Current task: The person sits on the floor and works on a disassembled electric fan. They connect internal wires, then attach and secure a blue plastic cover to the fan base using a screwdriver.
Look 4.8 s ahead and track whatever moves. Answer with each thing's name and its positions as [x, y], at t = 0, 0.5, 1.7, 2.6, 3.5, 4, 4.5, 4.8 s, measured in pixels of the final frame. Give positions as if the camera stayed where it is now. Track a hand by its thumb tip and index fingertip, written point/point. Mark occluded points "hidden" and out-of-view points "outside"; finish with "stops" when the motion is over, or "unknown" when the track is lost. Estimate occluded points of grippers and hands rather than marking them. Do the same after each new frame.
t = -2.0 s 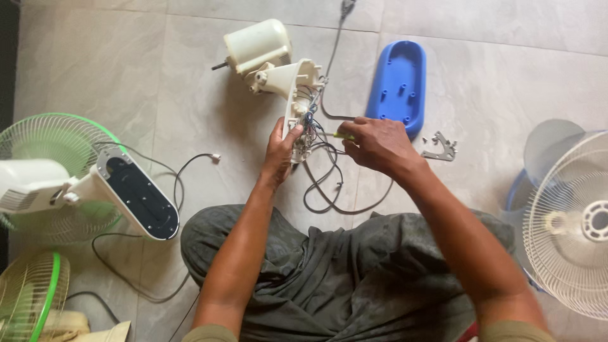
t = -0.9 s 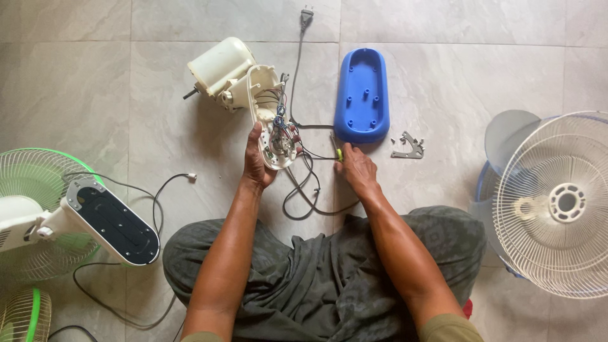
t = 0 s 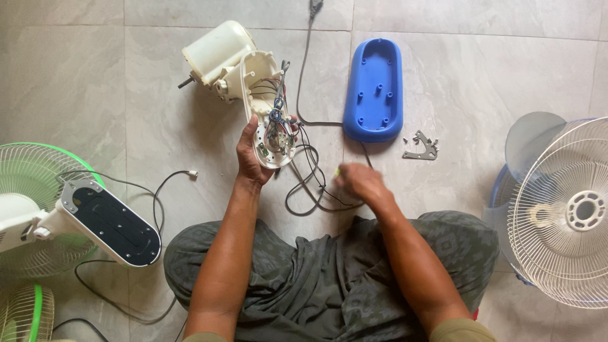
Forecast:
yellow-green screwdriver: [337, 172] [350, 167] [369, 178] stops
blue plastic base cover: [373, 90] [373, 90] [371, 100] [365, 72] stops
left hand: [250, 115]/[280, 108] [245, 118]/[283, 111] [248, 120]/[280, 109] [249, 121]/[284, 110] [253, 123]/[285, 112] [256, 123]/[287, 114] [260, 124]/[288, 121] [262, 125]/[289, 123]
right hand: [338, 180]/[344, 181] [354, 176]/[360, 173] [360, 152]/[373, 137] [316, 141]/[324, 118] [332, 147]/[329, 146] [319, 142]/[320, 135] [298, 128]/[297, 127] [296, 131]/[295, 127]

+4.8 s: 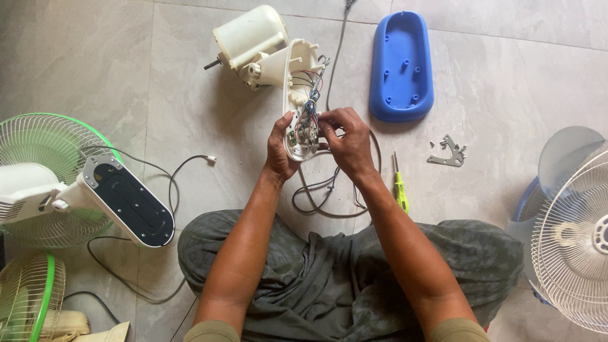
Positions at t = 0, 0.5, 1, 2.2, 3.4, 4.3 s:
left hand: [287, 115]/[314, 114] [290, 114]/[313, 114] [290, 114]/[314, 113] [286, 120]/[315, 104] [286, 120]/[315, 110] [312, 127]/[293, 108]
right hand: [320, 123]/[320, 119] [323, 124]/[321, 118] [329, 127]/[325, 120] [337, 126]/[332, 123] [326, 127]/[319, 120] [326, 120]/[327, 120]

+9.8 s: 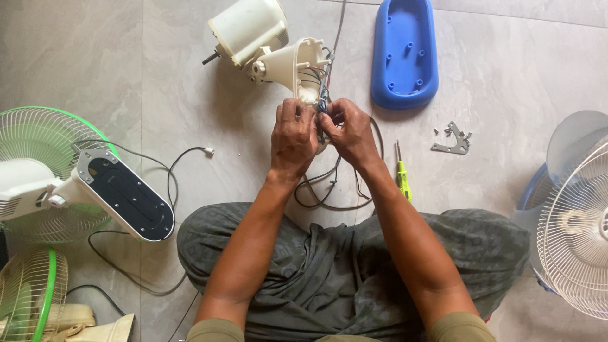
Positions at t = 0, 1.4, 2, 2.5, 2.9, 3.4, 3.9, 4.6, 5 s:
white fan motor and base assembly with wires: [288, 68] [292, 68] [297, 73] [294, 72] [294, 72] [291, 67] [278, 59] stops
left hand: [314, 119]/[312, 113] [319, 129]/[322, 108] [327, 126]/[328, 106] [317, 109]/[322, 116] [309, 104]/[313, 112] [317, 120]/[302, 113] [286, 106]/[278, 97] [287, 107]/[273, 97] [290, 103]/[273, 90]
right hand: [321, 115]/[327, 114] [326, 115]/[333, 110] [325, 118]/[322, 112] [340, 116]/[336, 104] [337, 107]/[336, 109] [335, 109]/[333, 108] [319, 125]/[327, 107] [314, 107]/[317, 96] [320, 110]/[322, 99]

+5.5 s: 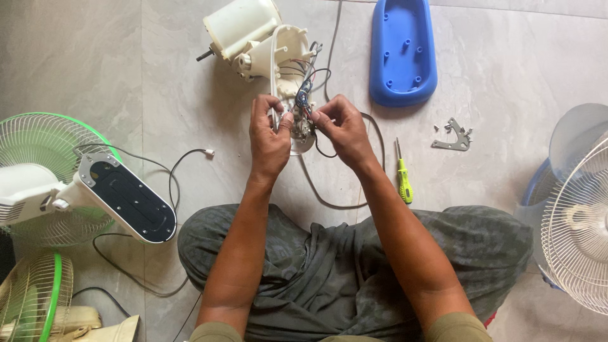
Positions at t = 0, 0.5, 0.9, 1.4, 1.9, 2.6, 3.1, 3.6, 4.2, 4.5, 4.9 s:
white fan motor and base assembly with wires: [276, 64] [288, 86] [284, 88] [287, 88] [287, 88] [286, 88] [287, 89] [289, 89] stops
left hand: [290, 114]/[282, 106] [283, 104]/[282, 117] [249, 95]/[256, 110] [268, 119]/[276, 110] [306, 142]/[295, 136] [310, 138]/[311, 136] [309, 138]/[309, 135] [310, 143]/[312, 139] [268, 133]/[271, 136] [251, 135]/[254, 136] [310, 157]/[293, 173]
right hand: [313, 114]/[318, 115] [340, 119]/[331, 110] [369, 136]/[373, 137] [321, 142]/[322, 133] [320, 142]/[320, 136] [319, 144]/[318, 139] [320, 144]/[319, 137] [319, 136]/[320, 133] [326, 144]/[327, 132] [302, 158]/[304, 154] [279, 205]/[282, 200]

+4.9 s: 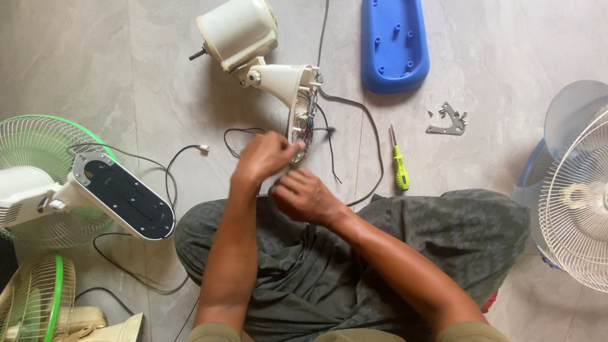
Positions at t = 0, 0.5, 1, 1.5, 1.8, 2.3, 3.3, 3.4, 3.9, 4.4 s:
left hand: [302, 147]/[286, 164] [294, 142]/[287, 143] [294, 138]/[289, 137] [297, 129]/[300, 129] [298, 122]/[300, 131] [301, 129]/[302, 135] [297, 126]/[299, 137] [297, 126]/[296, 139] [303, 152]/[284, 168] [297, 128]/[293, 129]
right hand: [272, 197]/[275, 192] [319, 132]/[321, 128] [305, 132]/[311, 125] [311, 130]/[313, 129] [310, 131]/[313, 130] [312, 130]/[313, 130] [314, 131]/[314, 130] [314, 130]/[314, 129] [315, 132]/[314, 129] [320, 132]/[322, 131]

